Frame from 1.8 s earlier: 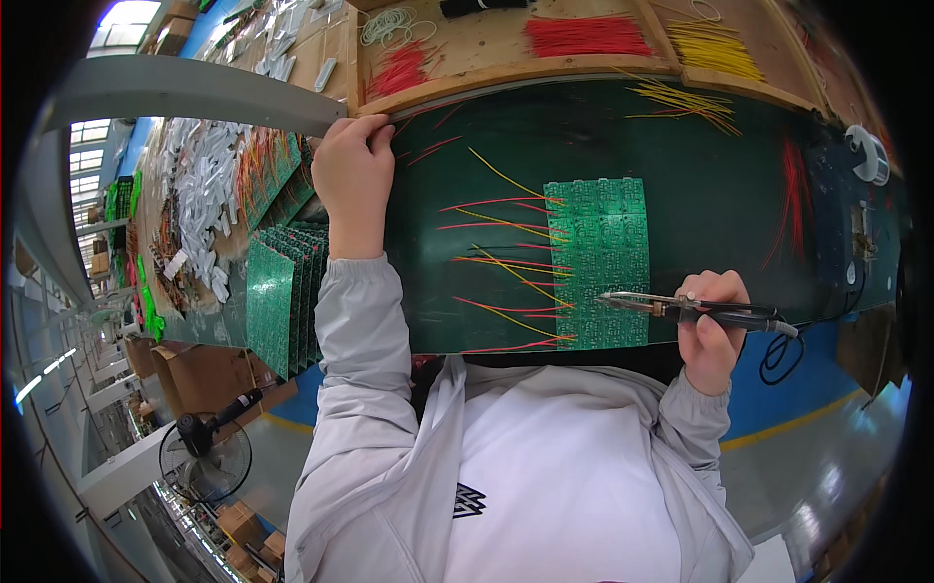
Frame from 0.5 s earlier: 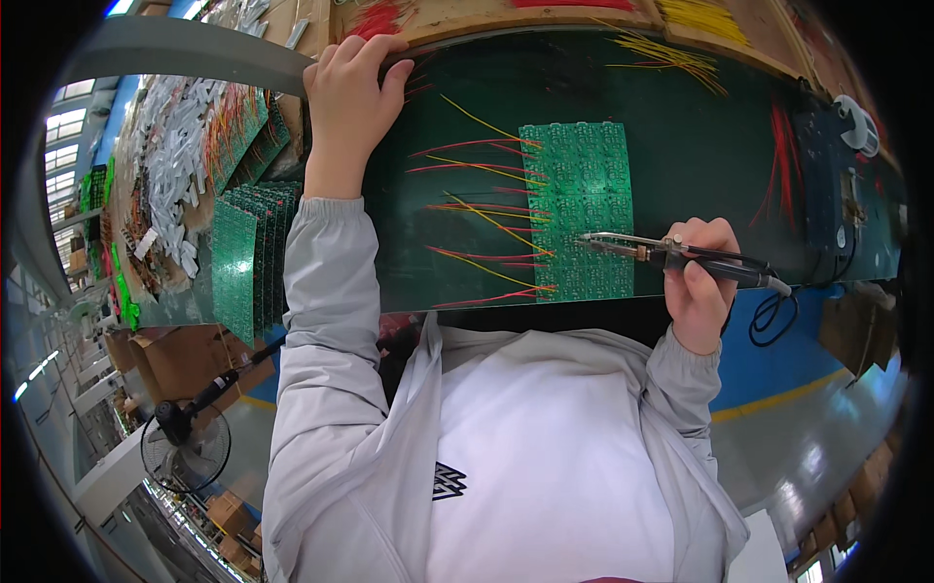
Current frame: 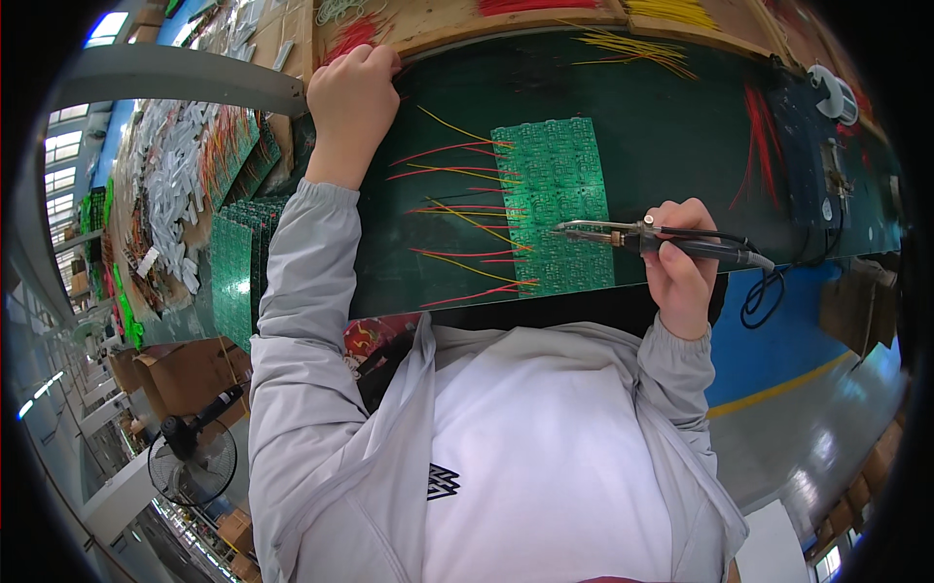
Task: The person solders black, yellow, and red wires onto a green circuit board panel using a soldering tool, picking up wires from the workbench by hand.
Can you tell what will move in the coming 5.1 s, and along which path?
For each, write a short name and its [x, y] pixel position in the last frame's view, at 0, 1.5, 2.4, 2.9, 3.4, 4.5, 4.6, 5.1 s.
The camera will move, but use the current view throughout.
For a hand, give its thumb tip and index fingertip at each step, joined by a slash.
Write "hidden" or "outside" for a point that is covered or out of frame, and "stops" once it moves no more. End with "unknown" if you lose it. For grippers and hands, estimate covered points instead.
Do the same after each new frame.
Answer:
left hand: [389, 64]/[391, 67] [371, 83]/[381, 65] [364, 70]/[343, 58] [353, 73]/[334, 61] [361, 106]/[355, 89] [331, 102]/[331, 92] [326, 101]/[327, 94] [345, 86]/[331, 99]

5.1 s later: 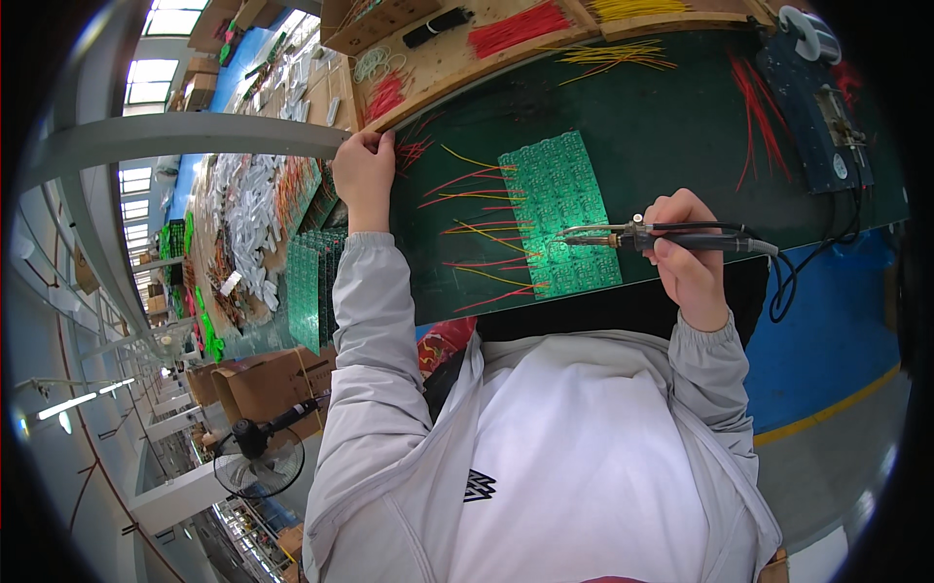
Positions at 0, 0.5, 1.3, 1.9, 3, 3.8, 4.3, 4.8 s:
left hand: [388, 134]/[378, 146] [377, 153]/[374, 141] [377, 156]/[372, 147] [383, 150]/[379, 141] [404, 136]/[399, 123] [401, 138]/[395, 127] [405, 140]/[400, 125] [415, 157]/[410, 130]

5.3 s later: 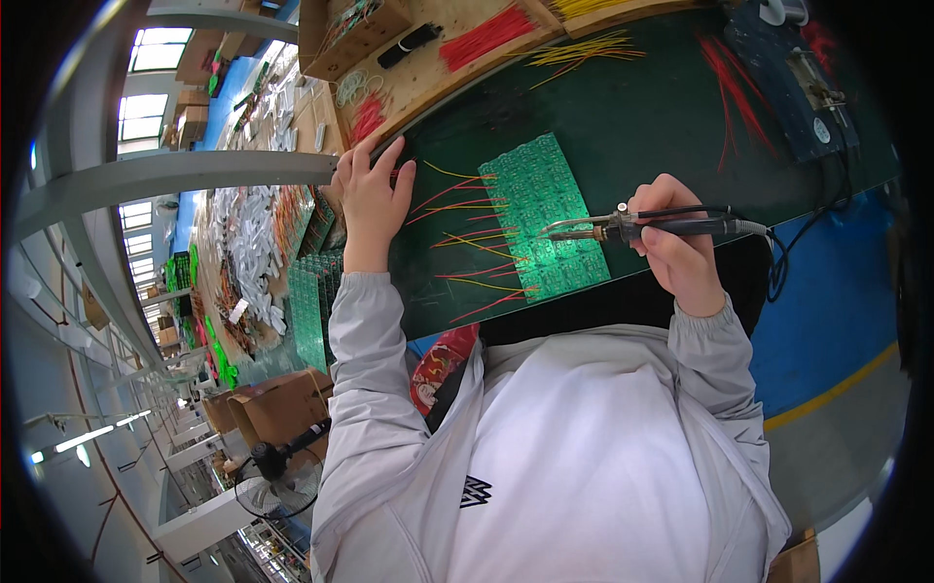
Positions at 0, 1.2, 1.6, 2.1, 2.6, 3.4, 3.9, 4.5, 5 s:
left hand: [408, 164]/[399, 143] [395, 182]/[390, 161] [420, 156]/[413, 134] [433, 141]/[429, 117] [407, 148]/[395, 133] [414, 141]/[393, 136] [413, 144]/[393, 137] [420, 135]/[396, 136] [425, 135]/[394, 136]

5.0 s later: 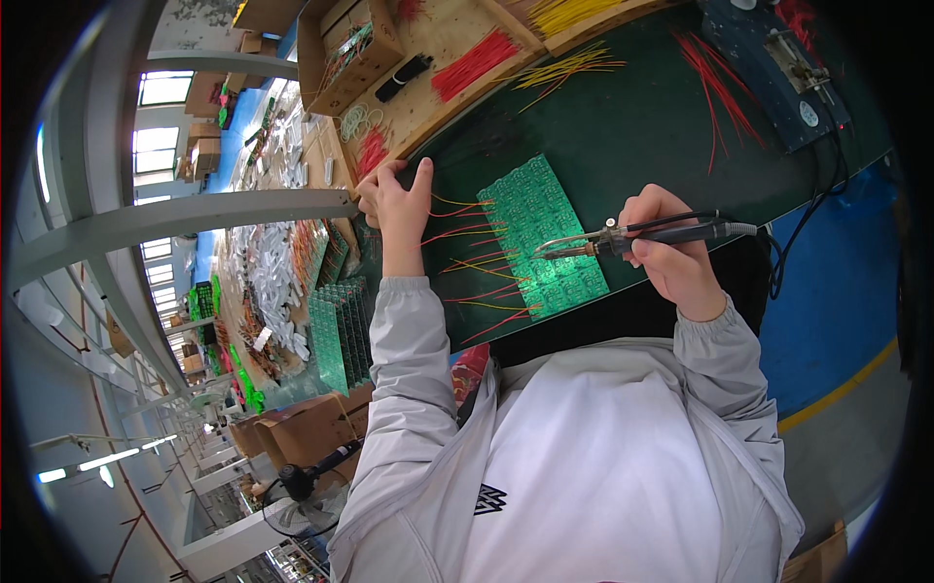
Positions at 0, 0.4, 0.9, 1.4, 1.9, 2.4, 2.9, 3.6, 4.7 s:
left hand: [427, 164]/[398, 166] [431, 163]/[402, 163] [423, 163]/[416, 156] [421, 172]/[412, 158] [425, 169]/[415, 155] [423, 165]/[412, 156] [426, 164]/[411, 160] [427, 162]/[402, 164] [430, 168]/[405, 167]

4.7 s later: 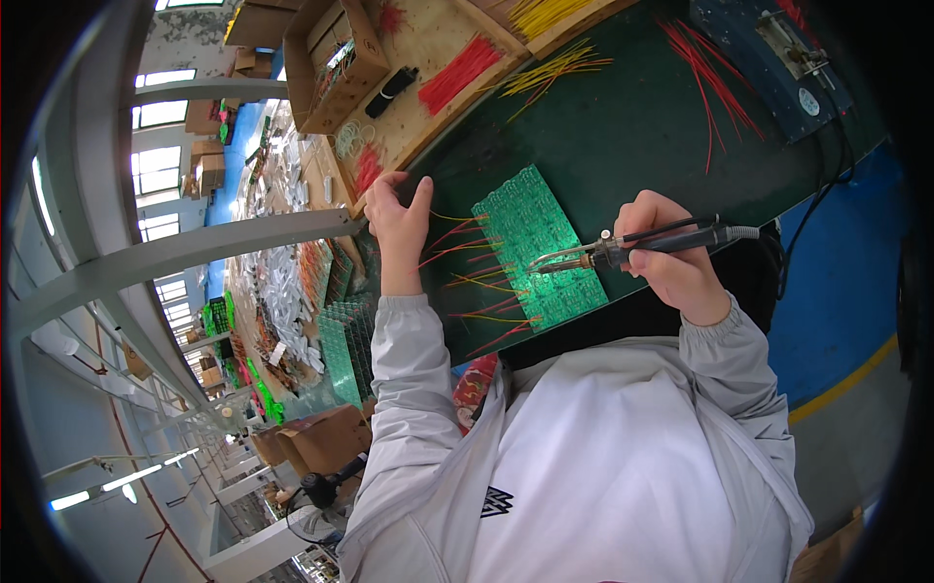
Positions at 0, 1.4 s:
soldering iron with solder feeder: [629, 249] [615, 226]
left hand: [425, 182]/[400, 182] [398, 264]/[382, 238]
right hand: [634, 260]/[635, 251] [638, 233]/[633, 219]

